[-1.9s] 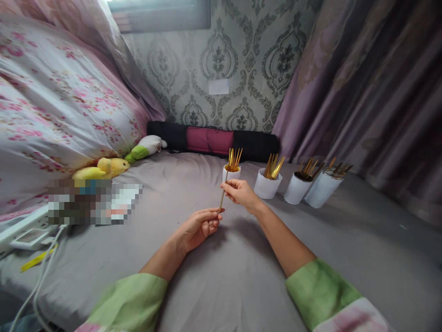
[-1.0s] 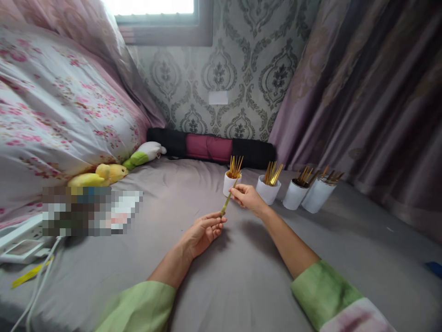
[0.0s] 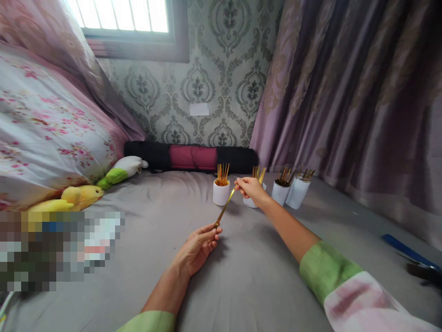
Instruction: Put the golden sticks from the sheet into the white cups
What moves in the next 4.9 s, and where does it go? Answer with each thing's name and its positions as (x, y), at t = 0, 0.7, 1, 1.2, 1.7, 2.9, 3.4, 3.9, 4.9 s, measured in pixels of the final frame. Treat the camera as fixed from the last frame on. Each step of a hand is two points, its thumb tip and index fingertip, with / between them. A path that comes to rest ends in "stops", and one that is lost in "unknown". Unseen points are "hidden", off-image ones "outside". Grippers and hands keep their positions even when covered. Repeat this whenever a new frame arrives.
golden stick: (226, 206) (231, 194) (236, 182) (239, 173) (237, 165) (226, 174) stops
left hand: (218, 232)/(218, 225) (211, 226)/(214, 223) (209, 225)/(212, 223) stops
right hand: (237, 179)/(236, 184) (244, 169)/(244, 174) (251, 159)/(251, 164) (255, 151)/(253, 156) (247, 143)/(246, 149) (224, 161)/(223, 165) (224, 164)/(222, 167) (225, 161)/(222, 163) (223, 163)/(221, 162)

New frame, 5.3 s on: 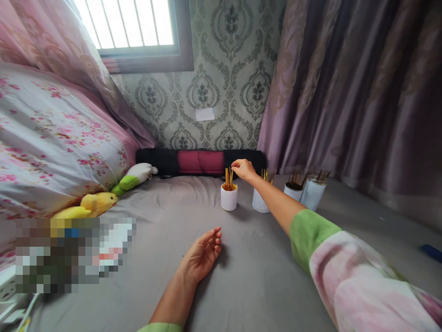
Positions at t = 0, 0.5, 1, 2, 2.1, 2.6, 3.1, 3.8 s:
tall white cup with sticks: (313, 194) (313, 194) (313, 194) (313, 194) (318, 196) (316, 193) (314, 190) (310, 181)
left hand: (216, 232)/(219, 229) (217, 234)/(220, 230) (217, 241)/(219, 233) (317, 250)/(323, 252) (312, 249)/(319, 250) (297, 241)/(303, 243) (291, 239)/(298, 241) (290, 240)/(297, 243)
right hand: (232, 168)/(231, 167) (245, 167)/(242, 167) (280, 173)/(276, 176) (330, 182)/(322, 182) (327, 182)/(319, 182) (322, 181)/(321, 186) (318, 176)/(319, 180) (312, 170)/(313, 174)

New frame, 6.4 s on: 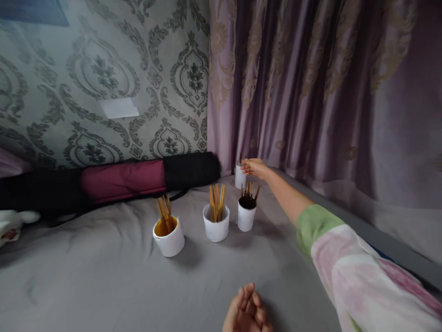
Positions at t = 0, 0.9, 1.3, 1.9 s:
right hand: (244, 160)/(241, 164) (269, 184)/(266, 189) (266, 192)/(262, 198) (259, 199)/(251, 200)

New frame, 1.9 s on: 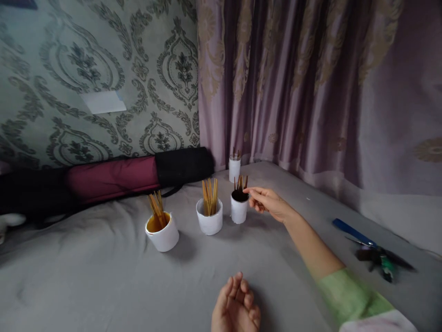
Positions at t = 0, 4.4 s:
small white cup with dark interior: (239, 207) (241, 177)
left hand: (235, 278)/(241, 277) (235, 267)/(241, 267)
right hand: (250, 192)/(244, 192) (245, 168)/(242, 168)

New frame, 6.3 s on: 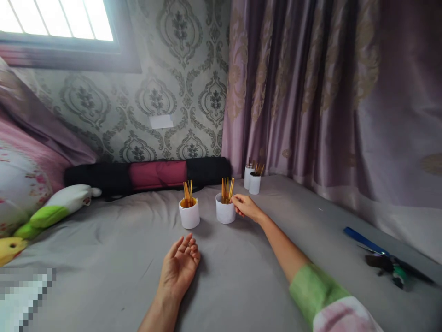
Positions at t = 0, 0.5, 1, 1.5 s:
wide white cup with golden sticks: (226, 209) (226, 207) (238, 204) (259, 200)
right hand: (232, 198)/(230, 203) (229, 198)/(231, 204) (240, 194)/(242, 199) (260, 190)/(261, 195)

